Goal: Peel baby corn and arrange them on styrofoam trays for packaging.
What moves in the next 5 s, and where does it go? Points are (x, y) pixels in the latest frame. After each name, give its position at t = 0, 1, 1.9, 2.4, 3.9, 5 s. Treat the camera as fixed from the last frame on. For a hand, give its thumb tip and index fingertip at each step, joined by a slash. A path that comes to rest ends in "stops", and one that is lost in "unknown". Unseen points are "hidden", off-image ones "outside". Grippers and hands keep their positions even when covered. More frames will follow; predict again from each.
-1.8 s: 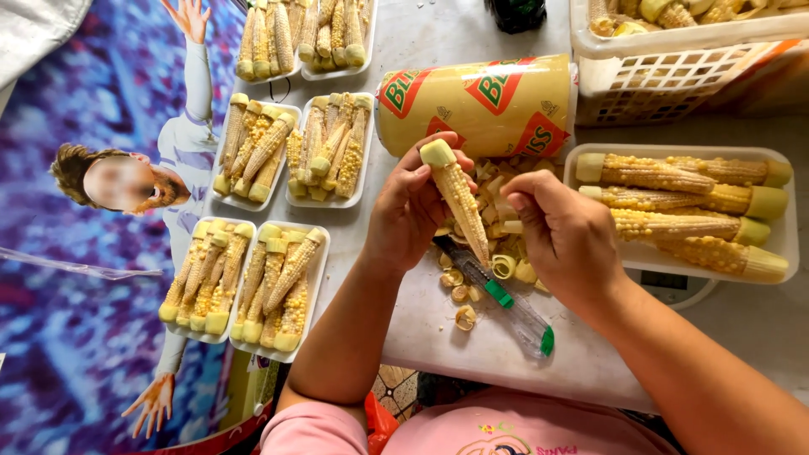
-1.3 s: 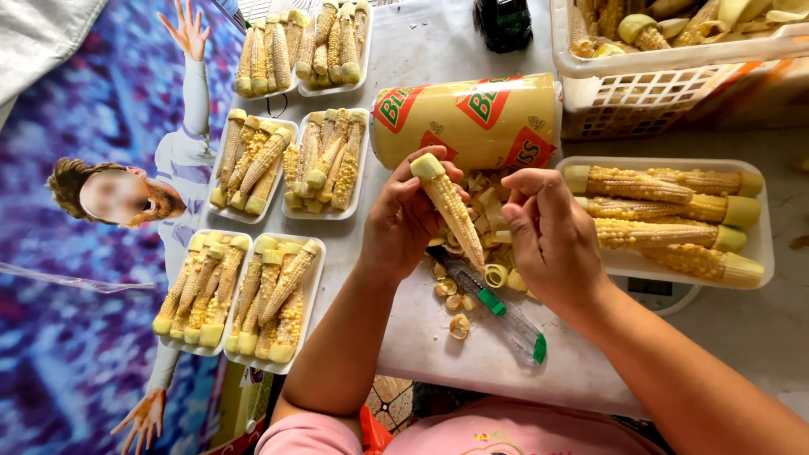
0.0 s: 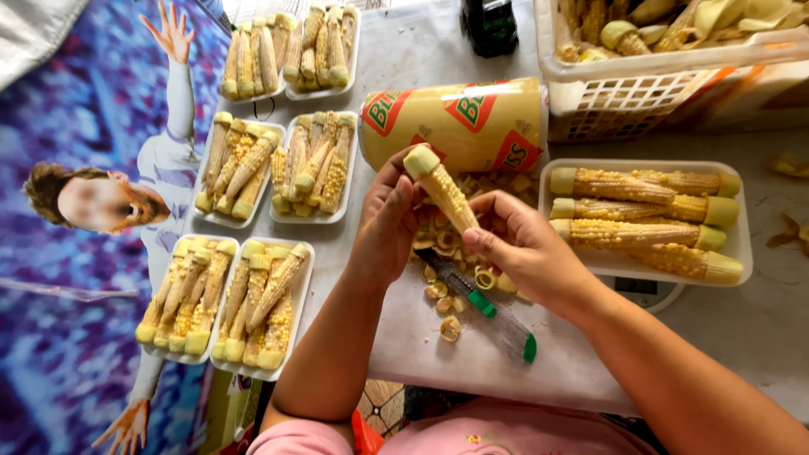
peeled baby corn cob: (445, 196) (421, 190) (419, 178) (401, 168) (457, 169) (478, 177)
left hand: (407, 179)/(423, 148) (379, 166)/(400, 139) (369, 165)/(383, 142) (348, 162)/(362, 147) (393, 168)/(415, 158) (430, 194)/(421, 167)
right hand: (465, 234)/(459, 214) (474, 237)/(486, 255) (474, 230)/(473, 212) (492, 235)/(474, 218) (482, 218)/(484, 228) (497, 206)/(499, 209)

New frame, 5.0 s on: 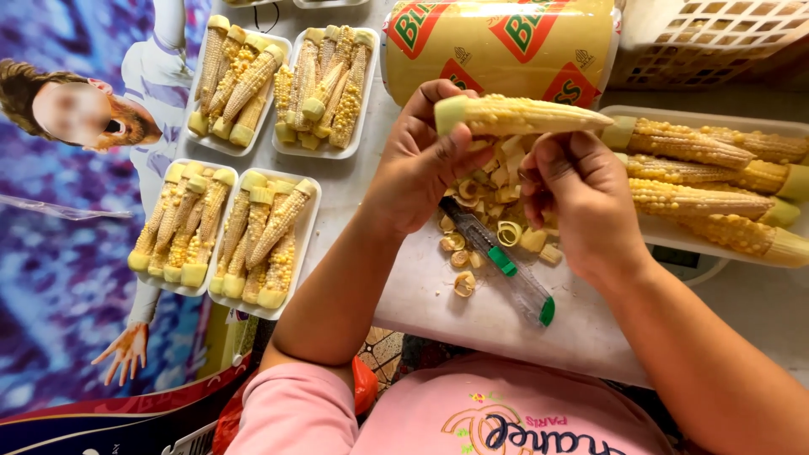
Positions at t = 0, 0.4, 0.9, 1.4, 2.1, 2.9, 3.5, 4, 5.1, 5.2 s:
peeled baby corn cob: (522, 116) (484, 106) (473, 111) (459, 106) (447, 99) (403, 145) (432, 157) (434, 136) (463, 132) (471, 134)
left hand: (463, 132)/(454, 100) (425, 99)/(433, 55) (421, 97)/(430, 60) (403, 89)/(414, 50) (382, 85)/(404, 68) (395, 103)/(422, 58) (416, 111)/(445, 74) (415, 93)/(431, 85) (433, 98)/(436, 83) (446, 101)/(444, 81)
right hand: (536, 154)/(539, 158) (538, 148)/(549, 130) (546, 148)/(554, 162) (551, 144)/(551, 146) (550, 149)/(547, 176) (500, 196)/(491, 187) (446, 223)/(450, 238) (510, 177)/(517, 172) (525, 153)/(533, 160) (518, 165)/(527, 152)

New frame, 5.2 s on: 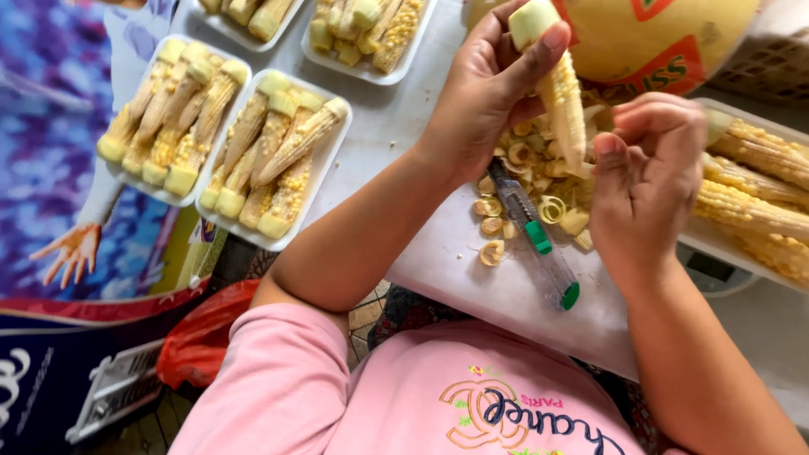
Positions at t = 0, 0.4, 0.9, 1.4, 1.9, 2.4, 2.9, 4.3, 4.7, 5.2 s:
peeled baby corn cob: (560, 88) (575, 101) (715, 239) (718, 239) (708, 229) (710, 220) (739, 255) stops
styrofoam tray filled with baby corn: (756, 200) (756, 200) (756, 200) (756, 200) (756, 200) (756, 200) (756, 200) (756, 200) (756, 200) (771, 181)
left hand: (557, 38)/(545, 16) (594, 115)/(587, 28) (616, 174)/(632, 178) (622, 175)/(632, 126) (635, 185)/(644, 169) (634, 187)/(643, 170) (559, 189)/(550, 186) (409, 381)/(409, 386) (433, 360)/(437, 355) (420, 377)/(433, 369)
right hand: (608, 137)/(624, 123) (586, 157)/(595, 121) (747, 249)/(751, 241) (723, 261)/(743, 236) (689, 233)/(710, 232) (697, 230)/(706, 227) outside outside outside outside

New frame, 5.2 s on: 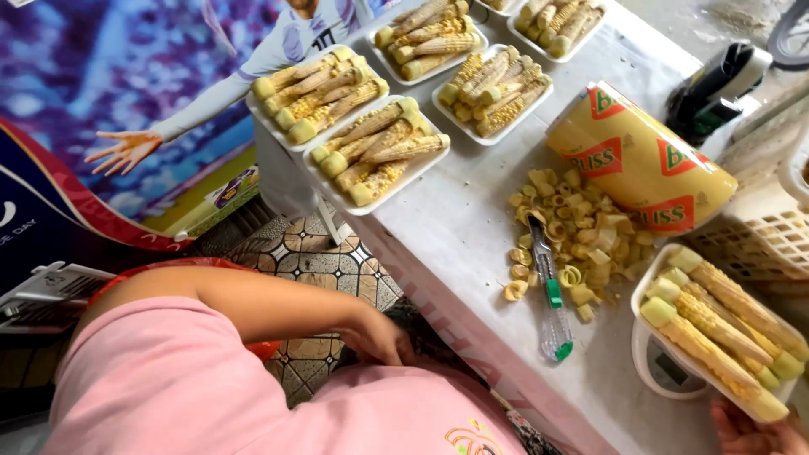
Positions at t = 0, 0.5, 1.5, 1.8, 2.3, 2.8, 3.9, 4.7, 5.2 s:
styrofoam tray filled with baby corn: (723, 331) (660, 290) (481, 173) (378, 77) (342, 73) (349, 82) stops
yellow Bliss cling film roll: (641, 159) (641, 159) (641, 159) (641, 159) (641, 159) (641, 159) (655, 162) (664, 104) (706, 46)
left hand: (406, 385)/(414, 388) (457, 335)/(462, 343) (373, 175)/(395, 189) (293, 94)/(313, 102) (277, 91)/(295, 93) (284, 92)/(298, 97) (369, 207)/(356, 190) (497, 232)/(502, 215) (490, 235)/(495, 222)

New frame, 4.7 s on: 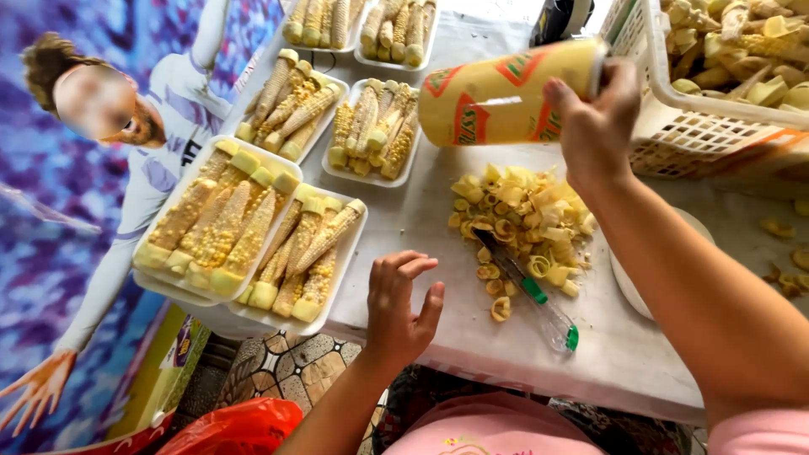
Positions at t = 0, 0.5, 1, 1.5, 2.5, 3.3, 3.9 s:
yellow Bliss cling film roll: (512, 95) (518, 6) (529, 1) outside stops
empty white styrofoam tray: hidden hidden hidden hidden outside outside (705, 243)
left hand: (438, 284)/(433, 265) (433, 288)/(432, 272) (436, 286)/(435, 271) (434, 280)/(431, 272) (547, 185)/(538, 167) (562, 183)/(558, 166) (564, 187)/(562, 170)
right hand: (552, 82)/(581, 76) outside unknown

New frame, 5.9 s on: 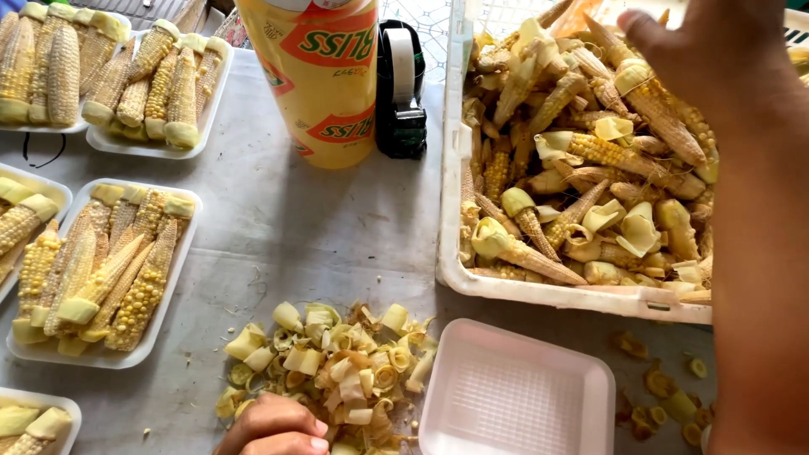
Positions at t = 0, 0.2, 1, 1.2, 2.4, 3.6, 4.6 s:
baby corn cob with husk end: (521, 73) (521, 73) (521, 73) (518, 76) (529, 98) (529, 64) (529, 64)
left hand: (320, 452)/(322, 444) (321, 450)/(326, 440) outside/(330, 444) (313, 454)/(331, 445) (336, 453)/(337, 449) stops

